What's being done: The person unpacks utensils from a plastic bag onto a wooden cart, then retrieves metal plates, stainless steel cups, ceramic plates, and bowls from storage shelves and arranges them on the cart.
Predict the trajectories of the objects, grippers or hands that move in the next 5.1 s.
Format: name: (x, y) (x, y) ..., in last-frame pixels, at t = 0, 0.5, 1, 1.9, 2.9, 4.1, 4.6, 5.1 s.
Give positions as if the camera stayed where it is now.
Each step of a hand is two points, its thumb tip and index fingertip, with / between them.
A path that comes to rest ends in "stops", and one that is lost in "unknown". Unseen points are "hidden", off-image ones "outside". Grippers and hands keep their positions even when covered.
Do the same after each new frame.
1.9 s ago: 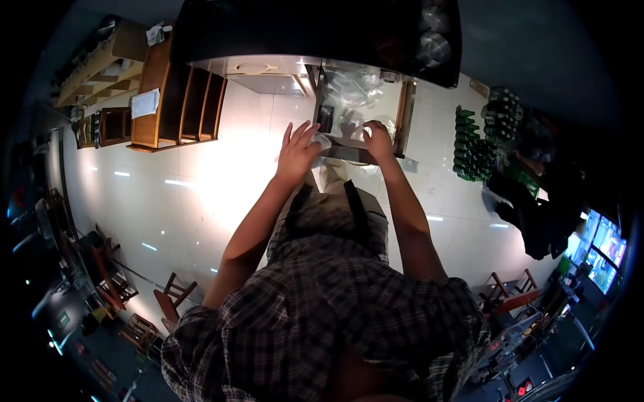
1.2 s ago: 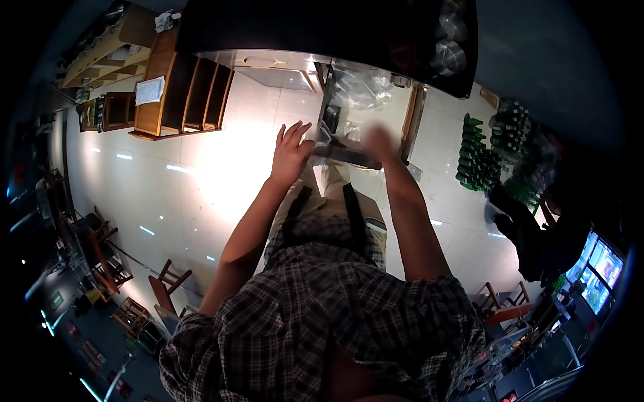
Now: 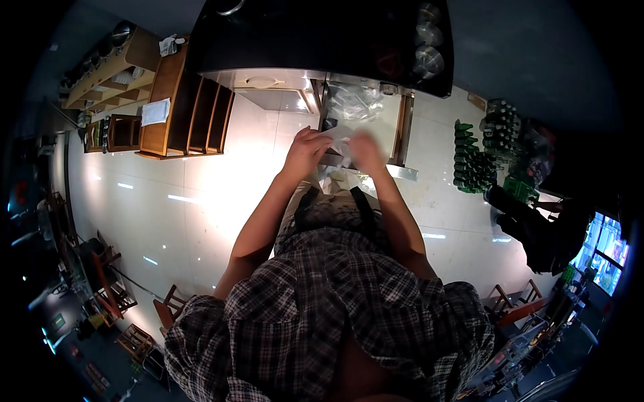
clear plastic glove: (339, 142) (339, 134) (338, 145) (328, 154) (302, 134) (297, 134) (286, 151) (217, 193)
cabinet drawer: (366, 129) (366, 129) (366, 129) (366, 129) (364, 116) (357, 92) (363, 97) (363, 97)
left hand: (328, 147)/(329, 143) (327, 145)/(328, 142) (330, 150)/(332, 134) (323, 140)/(324, 132) (296, 136)/(298, 131) (290, 138)/(292, 134) (282, 146)/(278, 141) (196, 192)/(197, 190)
right hand: (351, 145)/(349, 140) (344, 142)/(346, 118) (340, 139)/(338, 134) (347, 150)/(349, 133) (345, 144)/(340, 133) (372, 90)/(358, 84) (288, 148)/(287, 143) (213, 170)/(214, 175)

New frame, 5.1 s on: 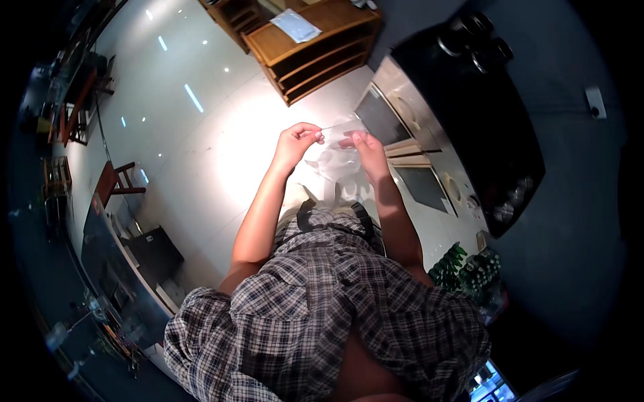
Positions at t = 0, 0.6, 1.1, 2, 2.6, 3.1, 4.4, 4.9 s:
clear plastic glove: (336, 153) (220, 108) (208, 43) outside outside outside outside outside
left hand: (318, 133)/(320, 132) (206, 86)/(214, 84) (200, 48)/(201, 44) outside outside outside outside outside
right hand: (353, 134)/(344, 135) (223, 97)/(226, 91) (213, 22)/(217, 20) outside outside outside outside outside

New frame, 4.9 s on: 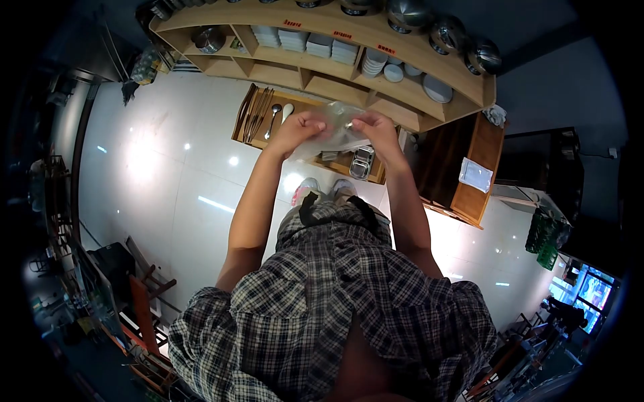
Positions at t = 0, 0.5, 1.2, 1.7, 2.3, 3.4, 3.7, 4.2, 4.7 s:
clear plastic glove: (336, 129) (343, 174) (346, 172) (347, 171) (343, 181) (337, 167) (338, 177) (330, 177) (332, 175)
left hand: (323, 126)/(327, 123) (322, 175)/(322, 170) (318, 174)/(317, 173) (319, 170)/(320, 166) (310, 166)/(316, 169) (326, 164)/(324, 165) (329, 173)/(329, 171) (329, 167)/(333, 170) (332, 171)/(336, 166)
right hand: (350, 125)/(349, 119) (368, 165)/(366, 163) (359, 176)/(356, 168) (361, 174)/(357, 167) (372, 174)/(365, 173) (355, 170)/(379, 142) (340, 183)/(347, 147) (346, 175)/(348, 171) (346, 180)/(350, 167)

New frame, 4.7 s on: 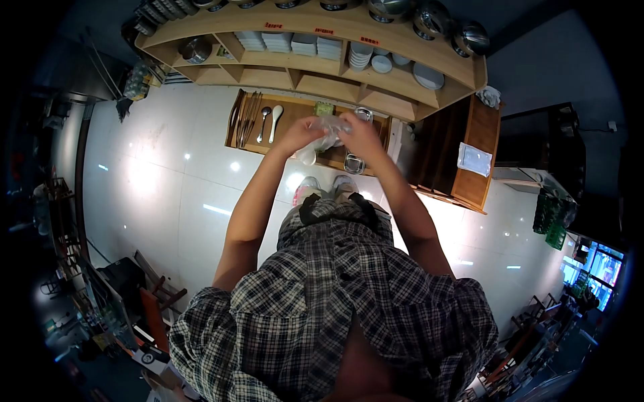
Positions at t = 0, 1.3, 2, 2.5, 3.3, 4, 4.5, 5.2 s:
clear plastic glove: (326, 134) (325, 143) (345, 138) (345, 140) (342, 137) (348, 134) (346, 148) (350, 139)
left hand: (325, 131)/(329, 127) (320, 122)/(327, 119) (336, 128)/(344, 126) (345, 127)/(350, 130) (337, 126)/(340, 120) (335, 129)/(338, 125) (348, 146)/(357, 128) (342, 141)/(345, 129)
right hand: (340, 134)/(341, 122) (343, 145)/(336, 139) (365, 146)/(356, 142) (360, 149)/(353, 144) (344, 139)/(347, 136) (359, 136)/(356, 129) (361, 143)/(355, 145) (356, 134)/(356, 133)

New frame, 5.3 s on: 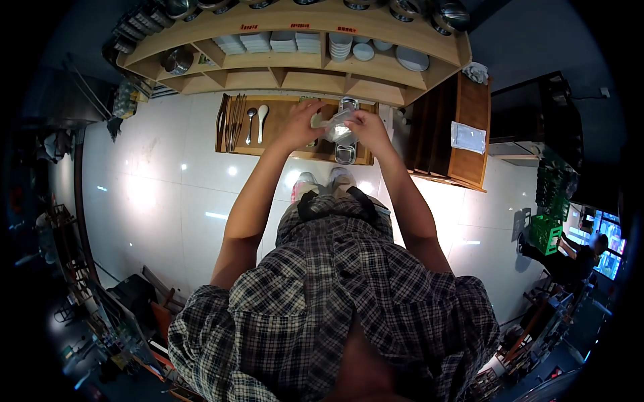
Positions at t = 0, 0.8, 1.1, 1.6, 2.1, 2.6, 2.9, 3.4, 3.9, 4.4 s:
clear plastic glove: (338, 128) (339, 132) (337, 136) (334, 135) (341, 126) (343, 126) (345, 124) (344, 126) (342, 123) (336, 141)
left hand: (325, 124)/(326, 104) (327, 134)/(335, 125) (323, 137)/(336, 112) (331, 131)/(336, 107) (330, 123)/(330, 116) (324, 125)/(325, 118) (307, 121)/(304, 116) (334, 120)/(340, 119) (324, 119)/(325, 120) (332, 125)/(340, 126)
right hand: (343, 124)/(345, 120) (344, 124)/(336, 121) (343, 126)/(338, 123) (335, 127)/(332, 121) (344, 123)/(345, 118) (352, 123)/(353, 119) (351, 122)/(353, 119) (346, 126)/(351, 115) (350, 133)/(348, 125) (338, 153)/(335, 144)

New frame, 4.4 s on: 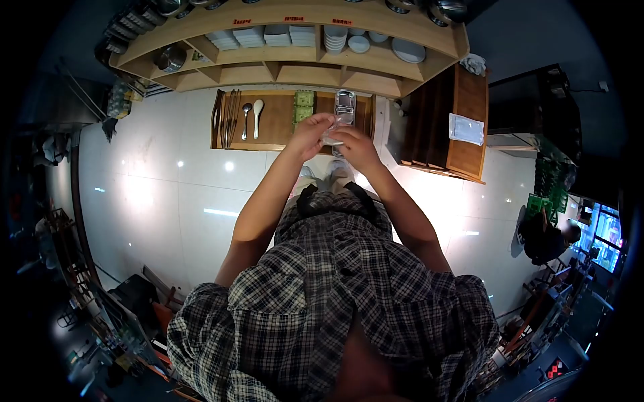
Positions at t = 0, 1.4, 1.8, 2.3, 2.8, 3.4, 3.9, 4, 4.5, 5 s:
clear plastic glove: (333, 134) (315, 138) (311, 126) (309, 120) (316, 121) stops
steel compartment tray: (343, 123) (343, 123) (343, 123) (343, 123) (340, 134) (336, 135) (335, 130) stops
left hand: (329, 117)/(337, 118) (312, 153)/(305, 152) (316, 143)/(312, 137) (321, 155)/(322, 140) (316, 145)/(321, 139) (318, 145)/(324, 137) (314, 144)/(316, 129) (304, 139)/(298, 121) (302, 146)/(295, 126) (296, 145)/(298, 125)
right hand: (335, 145)/(332, 136) (324, 133)/(324, 127) (315, 131)/(313, 128) (316, 129)/(313, 124) (347, 137)/(354, 133) (346, 137)/(350, 136) (343, 132)/(349, 128) (345, 133)/(353, 128) (323, 147)/(321, 135) (342, 151)/(345, 139)

